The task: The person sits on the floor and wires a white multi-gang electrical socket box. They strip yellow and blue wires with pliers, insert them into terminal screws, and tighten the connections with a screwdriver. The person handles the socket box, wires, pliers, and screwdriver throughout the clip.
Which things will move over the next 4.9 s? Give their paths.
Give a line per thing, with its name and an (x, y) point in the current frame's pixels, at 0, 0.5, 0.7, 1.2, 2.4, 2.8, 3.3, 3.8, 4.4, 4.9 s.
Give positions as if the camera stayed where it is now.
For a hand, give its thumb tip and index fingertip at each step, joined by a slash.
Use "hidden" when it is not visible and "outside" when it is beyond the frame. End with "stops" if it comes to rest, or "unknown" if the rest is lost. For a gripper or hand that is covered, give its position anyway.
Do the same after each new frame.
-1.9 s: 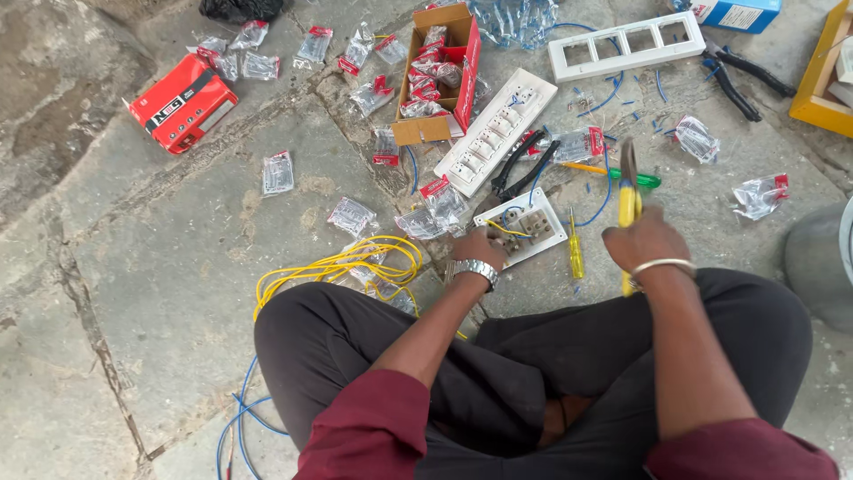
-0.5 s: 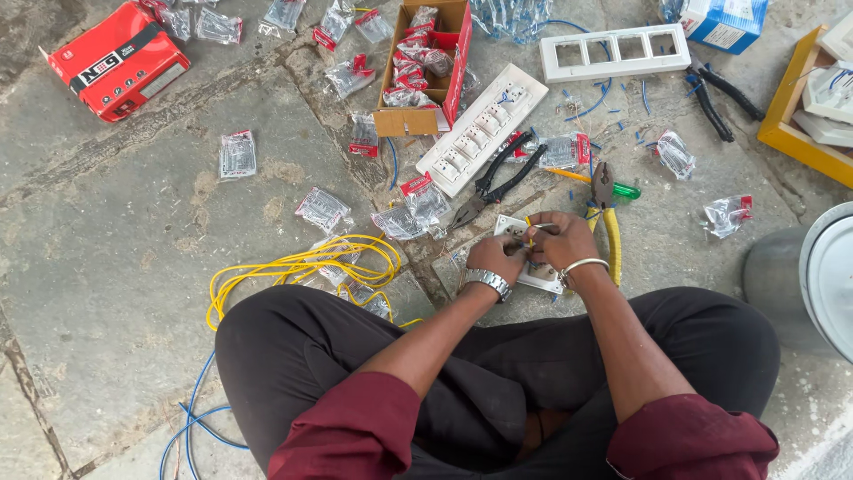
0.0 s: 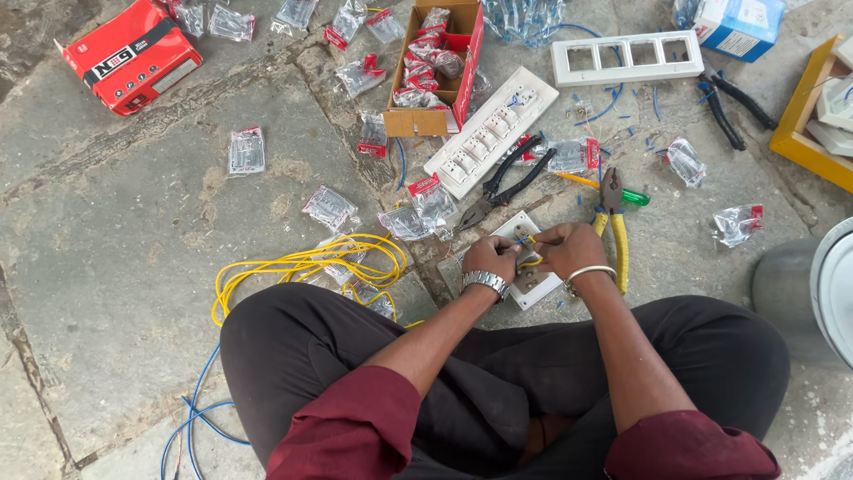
small white socket box: (525, 261) (524, 259) (526, 263) (517, 253) stops
yellow-handled pliers: (610, 223) (610, 223) (610, 223) (610, 223) (601, 209) (546, 241) (532, 243) (527, 245) (534, 242) (542, 240)
short yellow wire: (529, 252) (528, 248) (529, 252) (507, 233) (496, 198) (506, 200) (502, 212) hidden hidden hidden
left hand: (520, 248)/(513, 249) (520, 242)/(517, 233) (523, 245)/(518, 239) (494, 215)/(499, 216) (494, 208)/(503, 209) (499, 209)/(505, 209) (503, 210)/(506, 211) (498, 209)/(507, 211) (529, 223)/(512, 212) (553, 234)/(507, 229)
right hand: (537, 249)/(537, 244) (539, 251)/(549, 235) (540, 256)/(555, 234) (533, 249)/(535, 241) (595, 212)/(586, 202) (558, 270)/(550, 234) (556, 262)/(550, 222) (551, 254)/(535, 207) (556, 247)/(555, 230) (554, 232)/(556, 221)

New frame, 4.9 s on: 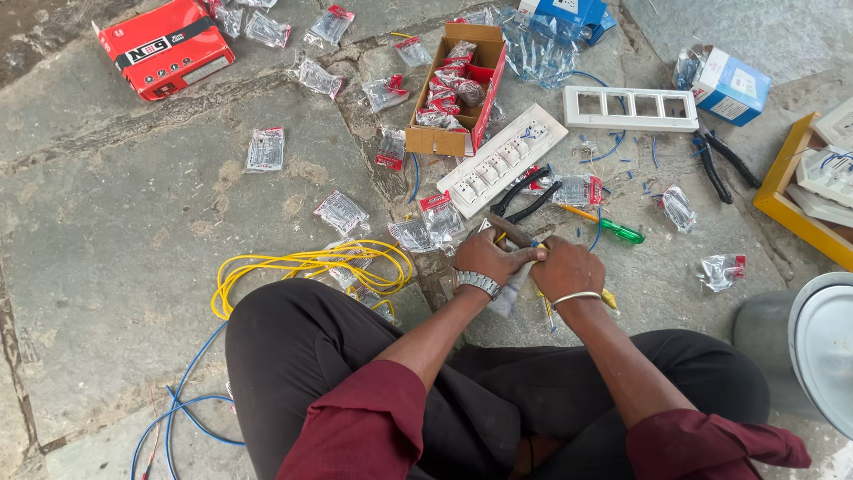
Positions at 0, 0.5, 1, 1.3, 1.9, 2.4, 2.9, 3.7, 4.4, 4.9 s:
small white socket box: (504, 271) (506, 272) (489, 272) (500, 275) (498, 280) (490, 273) (510, 275) (523, 295) (511, 289) (517, 289)
yellow-handled pliers: (544, 255) (544, 250) (587, 240) (635, 315) stops
short yellow wire: hidden hidden hidden (509, 234) (514, 242) (512, 258) (521, 258) (536, 258) (517, 257) (523, 257)
left hand: (545, 259)/(501, 251) (549, 255)/(507, 252) (508, 246)/(493, 234) (501, 235)/(499, 234) (505, 243)/(505, 245) (504, 255)/(507, 254) (517, 258)/(518, 250) (537, 267)/(533, 258) (525, 266)/(518, 255) (531, 268)/(523, 256)
right hand: (544, 258)/(546, 249) (549, 259)/(559, 242) (582, 255)/(608, 237) (534, 245)/(533, 220) (526, 254)/(520, 245) (520, 251)/(519, 258) (549, 269)/(543, 270) outside/(745, 472) outside/(776, 479) outside

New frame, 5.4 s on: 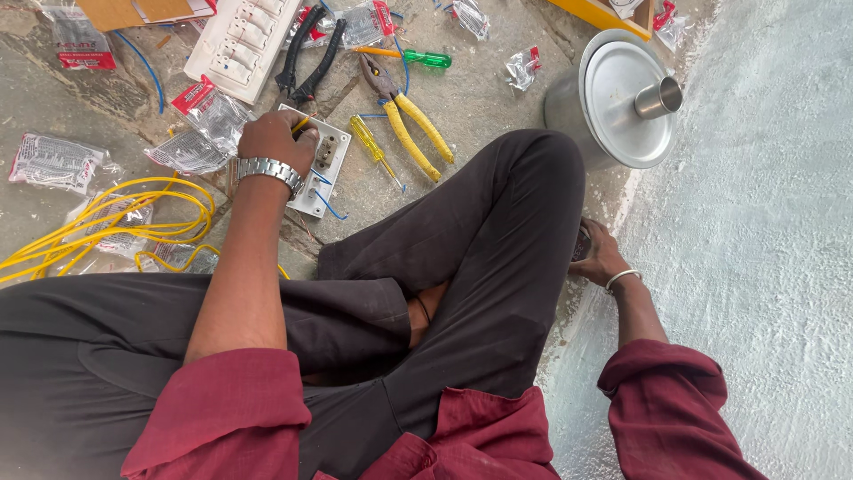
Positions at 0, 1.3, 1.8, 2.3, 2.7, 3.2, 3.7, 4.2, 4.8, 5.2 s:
small white socket box: (313, 163) (307, 162) (303, 165) (277, 173) (273, 175) (276, 173) (276, 171) (264, 190) (256, 202) (260, 215)
short yellow wire: (301, 124) (290, 123) (285, 125) (250, 132) (255, 129) (273, 141) (256, 127) hidden hidden hidden
left hand: (315, 133)/(306, 126) (300, 134)/(291, 120) (292, 131)/(279, 123) (256, 135)/(253, 129) (264, 138)/(258, 133) (275, 149)/(267, 143) (257, 138)/(251, 132) (238, 164)/(243, 163) (222, 197)/(217, 191) (230, 224)/(221, 211)
right hand: (557, 273)/(583, 217) (562, 257)/(586, 202) (583, 218)/(590, 202) (288, 117)/(255, 67) (277, 121)/(264, 112) (283, 129)/(285, 150) (268, 118)/(265, 111) (274, 147)/(273, 152) (260, 178)/(259, 158) (261, 183)/(263, 168)

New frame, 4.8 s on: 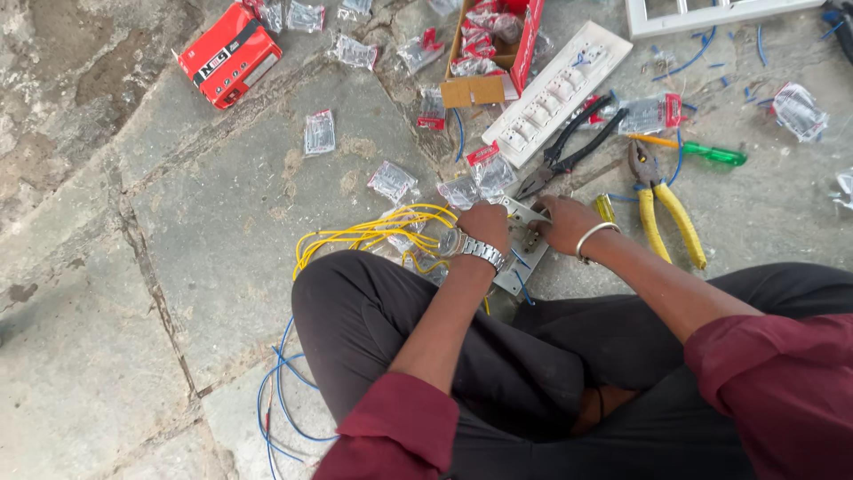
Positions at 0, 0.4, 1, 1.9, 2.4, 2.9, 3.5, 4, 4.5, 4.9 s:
small white socket box: (521, 244) (520, 255) (519, 261) (521, 260) (523, 258) (526, 263) (517, 262) (517, 260) (516, 255) (504, 245)
yellow screwdriver: (605, 212) (605, 212) (605, 212) (605, 212) (605, 212) (605, 212) (605, 212) (605, 212) (605, 212) (615, 191)
left hand: (498, 232)/(497, 226) (494, 255)/(493, 242) (494, 257)/(492, 251) (511, 255)/(506, 248) (507, 255)/(503, 250) (512, 265)/(507, 260) (514, 248)/(486, 239) (502, 248)/(481, 233) (507, 249)/(477, 237) (509, 238)/(470, 222)
right hand: (532, 227)/(539, 208) (531, 231)/(539, 216) (527, 235)/(537, 224) (529, 234)/(539, 225) (531, 232)/(541, 226) (531, 235)/(541, 230) (529, 235)/(557, 223) (523, 243)/(513, 233) (511, 245)/(509, 243) (546, 202)/(551, 198)

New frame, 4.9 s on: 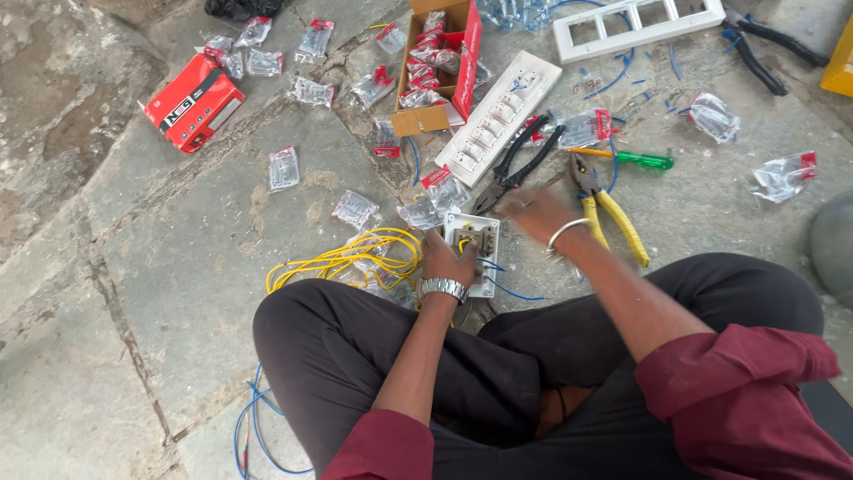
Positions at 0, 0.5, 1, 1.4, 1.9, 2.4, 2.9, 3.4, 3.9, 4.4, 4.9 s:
small white socket box: (472, 255) (467, 223) (454, 212) (455, 212) (454, 212) (457, 211) (463, 213) stops
yellow screwdriver: (562, 198) (564, 169) (503, 219) (496, 219) (493, 221) (491, 221) (489, 231) (493, 228) (489, 223) stops
short yellow wire: (462, 244) (463, 231) (448, 217) (449, 218) (448, 218) (451, 218) (459, 222) stops
left hand: (476, 248)/(438, 237) (481, 230)/(442, 202) (467, 217)/(432, 192) (467, 217)/(433, 193) (467, 218)/(432, 193) (467, 219)/(435, 192) (472, 223)/(444, 192) (475, 222)/(446, 192) stops
right hand: (503, 210)/(508, 207) (555, 180)/(573, 160) (497, 228)/(499, 211) (490, 226)/(487, 207) (498, 231)/(485, 210) (488, 229)/(494, 216) (491, 221)/(499, 250) (491, 230)/(505, 238) (492, 227)/(511, 239) (494, 228)/(501, 228) (496, 239)/(500, 226)

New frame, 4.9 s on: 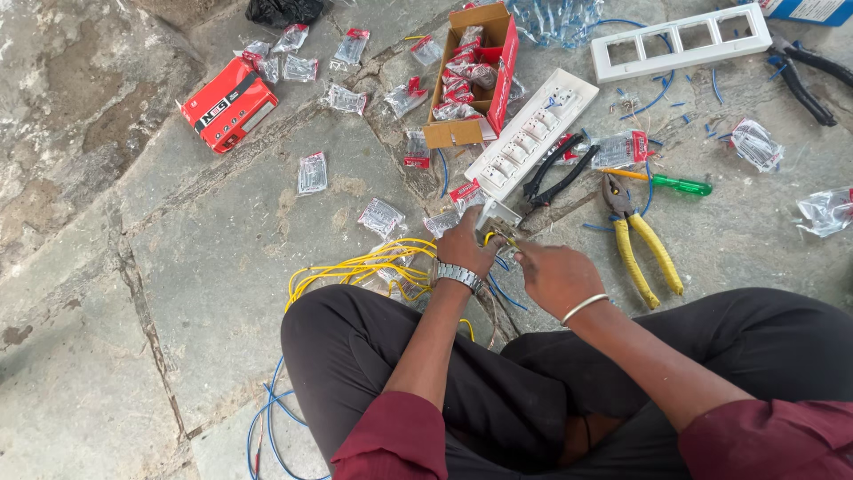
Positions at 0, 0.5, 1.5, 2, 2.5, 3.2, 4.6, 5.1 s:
small white socket box: (494, 229) (494, 232) (487, 261) (505, 247) (510, 234) (509, 244) (505, 236) (497, 229)
yellow screwdriver: (513, 244) (509, 242) (500, 251) (519, 241) (527, 224) (524, 241) (540, 225) (538, 227)
short yellow wire: (489, 237) (489, 240) hidden hidden (517, 230) hidden (508, 232) (502, 223)
left hand: (504, 242)/(479, 207) (500, 247)/(478, 209) (465, 227)/(465, 242) (493, 226)/(487, 228) (496, 222)/(491, 219) (484, 222)/(482, 224) (482, 220)/(482, 218) (472, 220)/(475, 217)
right hand: (524, 264)/(528, 250) (523, 265)/(517, 245) (497, 262)/(491, 244) (520, 251)/(527, 237) (523, 235)/(529, 246) (529, 247)/(520, 228) (518, 238)/(535, 243) (520, 235)/(537, 236)

